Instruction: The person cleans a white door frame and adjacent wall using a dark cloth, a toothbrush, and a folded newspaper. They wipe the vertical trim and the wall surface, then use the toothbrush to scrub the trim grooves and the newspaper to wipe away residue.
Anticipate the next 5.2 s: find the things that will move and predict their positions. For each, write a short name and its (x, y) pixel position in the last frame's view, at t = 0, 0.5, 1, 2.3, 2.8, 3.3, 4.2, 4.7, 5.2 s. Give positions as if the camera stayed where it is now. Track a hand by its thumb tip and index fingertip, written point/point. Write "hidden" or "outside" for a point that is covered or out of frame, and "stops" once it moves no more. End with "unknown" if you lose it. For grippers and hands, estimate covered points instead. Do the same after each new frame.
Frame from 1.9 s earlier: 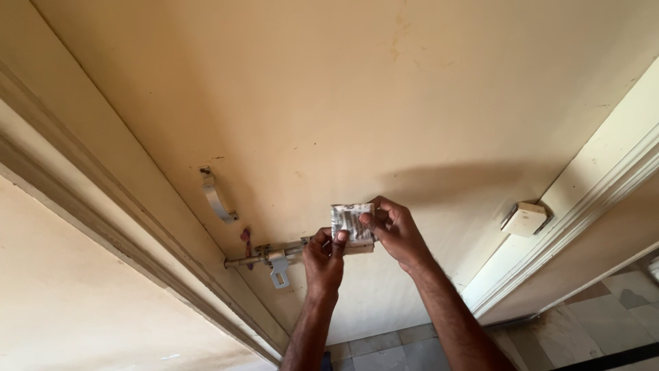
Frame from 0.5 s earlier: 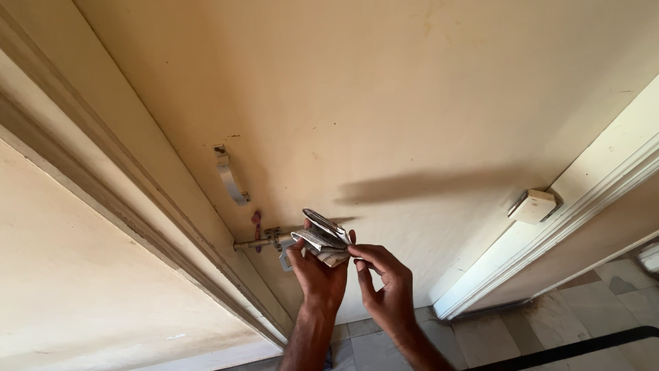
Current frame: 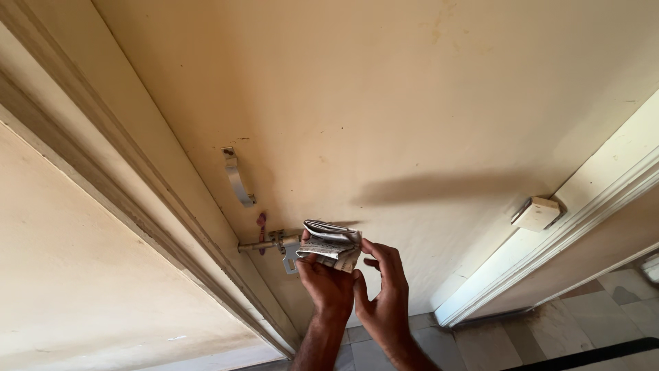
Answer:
folded newspaper: (332, 244) (326, 248) (352, 248) (511, 25) outside outside outside outside outside
left hand: (306, 254)/(315, 229) (308, 252)/(308, 229) (321, 247)/(351, 235) (369, 93)/(344, 48) (389, 77)/(362, 26) (409, 2)/outside outside outside outside
right hand: (359, 273)/(364, 239) (353, 284)/(353, 252) (350, 278)/(333, 236) (485, 74)/(502, 25) outside outside outside outside outside

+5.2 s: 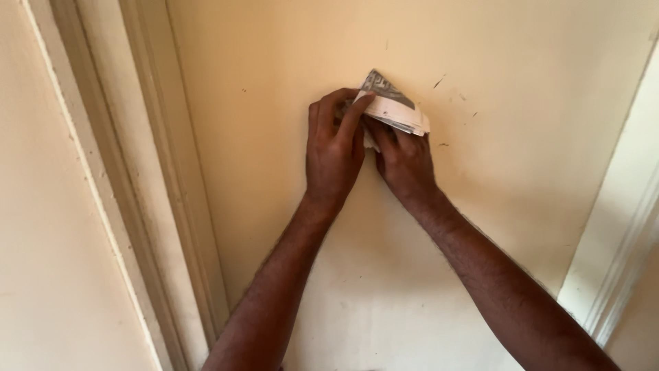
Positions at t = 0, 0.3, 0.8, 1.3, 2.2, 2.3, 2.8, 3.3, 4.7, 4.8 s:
folded newspaper: (387, 106) (391, 100) (476, 28) outside (433, 23) (442, 42) (465, 69) (464, 68) (426, 14) (355, 54)
left hand: (354, 120)/(366, 96) (354, 118)/(362, 81) (360, 117)/(343, 68) (381, 127)/(351, 76) (353, 115)/(347, 72) (376, 101)/(380, 66) (409, 52)/(405, 50) (408, 45)/(403, 43) (315, 112)/(321, 121) (307, 109)/(312, 114)
right hand: (378, 139)/(368, 112) (389, 130)/(377, 105) (472, 66)/(463, 23) outside (435, 66)/(420, 33) (442, 79)/(429, 46) (459, 100)/(452, 69) (460, 99)/(453, 68) (410, 54)/(390, 21) (368, 76)/(346, 53)

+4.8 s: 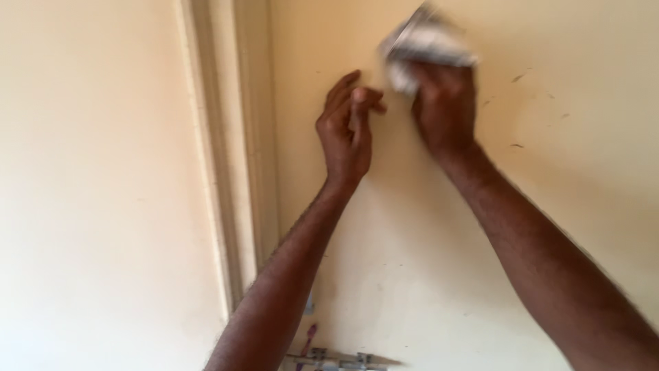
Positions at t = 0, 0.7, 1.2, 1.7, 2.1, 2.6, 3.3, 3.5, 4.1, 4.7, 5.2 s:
folded newspaper: (425, 48) (286, 141) outside (284, 74) outside outside outside outside outside outside (243, 226)
left hand: (368, 94)/(372, 99) (206, 50)/outside (216, 61)/outside (216, 55)/outside (220, 34)/outside (217, 35)/outside (213, 44)/outside (190, 47)/outside (184, 47)/(192, 20) (188, 62)/(196, 30) (212, 76)/(216, 50)
right hand: (435, 70)/(416, 46) (289, 160)/(284, 134) outside (285, 103)/(262, 58) outside outside outside outside outside outside (244, 227)/(249, 220)

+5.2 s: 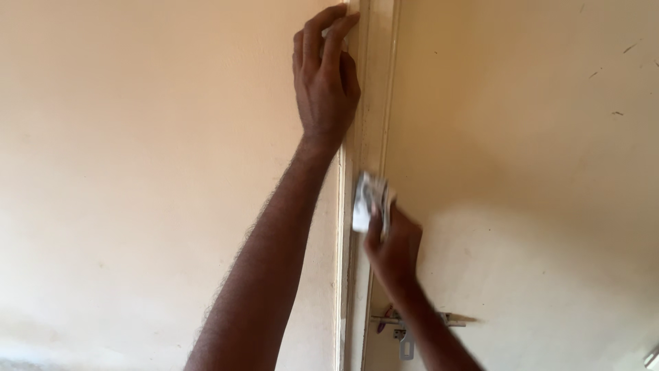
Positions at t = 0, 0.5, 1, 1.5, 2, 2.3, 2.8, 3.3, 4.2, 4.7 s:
folded newspaper: (372, 202) (375, 219) (379, 226) (388, 191) (418, 226) (431, 256) (443, 293) (455, 323) (440, 329) (412, 317)
left hand: (336, 47)/(353, 17) (337, 53)/(351, 23) (336, 63)/(355, 32) (343, 58)/(359, 33) (316, 73)/(332, 39) (385, 232)/(393, 208) (419, 294)/(423, 256) (423, 302)/(428, 287) (415, 308)/(418, 295) (382, 294)/(395, 282)
right hand: (376, 204)/(375, 196) (377, 218)/(373, 212) (374, 224)/(374, 227) (382, 194)/(387, 188) (416, 243)/(411, 223) (429, 278)/(420, 252) (408, 316)/(429, 279) (475, 297)/(469, 293) (453, 310)/(451, 287) outside/(404, 321)

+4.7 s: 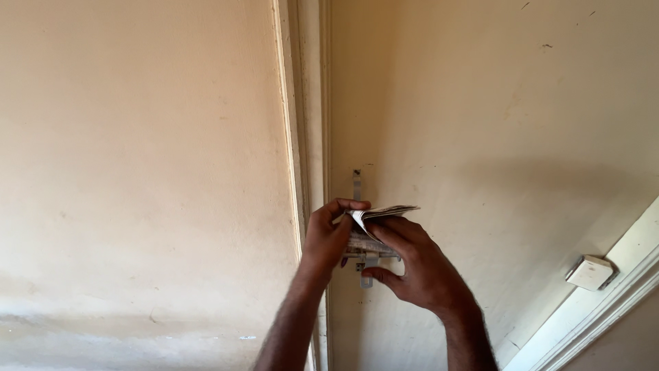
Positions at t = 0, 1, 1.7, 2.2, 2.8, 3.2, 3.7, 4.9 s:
folded newspaper: (377, 227) (354, 225) (328, 194) (321, 211) (325, 222) (342, 184) (339, 180) (406, 197)
left hand: (351, 215)/(364, 205) (336, 210)/(337, 202) (306, 124)/(303, 109) (291, 123)/(289, 104) (292, 127)/(290, 106) (290, 131)/(287, 108) (289, 133)/(285, 109) (375, 210)/(376, 190)
right hand: (369, 264)/(369, 222) (347, 215)/(348, 211) (326, 190)/(332, 189) (318, 207)/(322, 203) (323, 221)/(330, 217) (336, 201)/(337, 185) (337, 194)/(334, 181) (409, 216)/(400, 209)

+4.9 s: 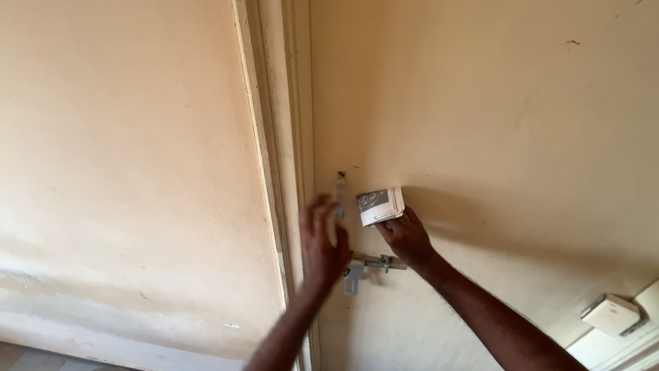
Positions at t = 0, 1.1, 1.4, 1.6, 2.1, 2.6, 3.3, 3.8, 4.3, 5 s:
folded newspaper: (381, 206) (474, 171) outside (650, 102) outside outside (572, 3) outside outside outside
left hand: (334, 220)/(334, 200) (449, 199)/(434, 169) (451, 194)/(429, 167) (451, 187)/(431, 162) (540, 124)/(528, 86) (559, 109)/(539, 68) (545, 108)/(524, 69) (586, 79)/(570, 34) (595, 74)/(585, 26) (593, 84)/(582, 36)
right hand: (383, 226)/(374, 217) (480, 187)/(483, 173) outside (611, 131)/(627, 106) outside outside (555, 35)/outside outside outside outside

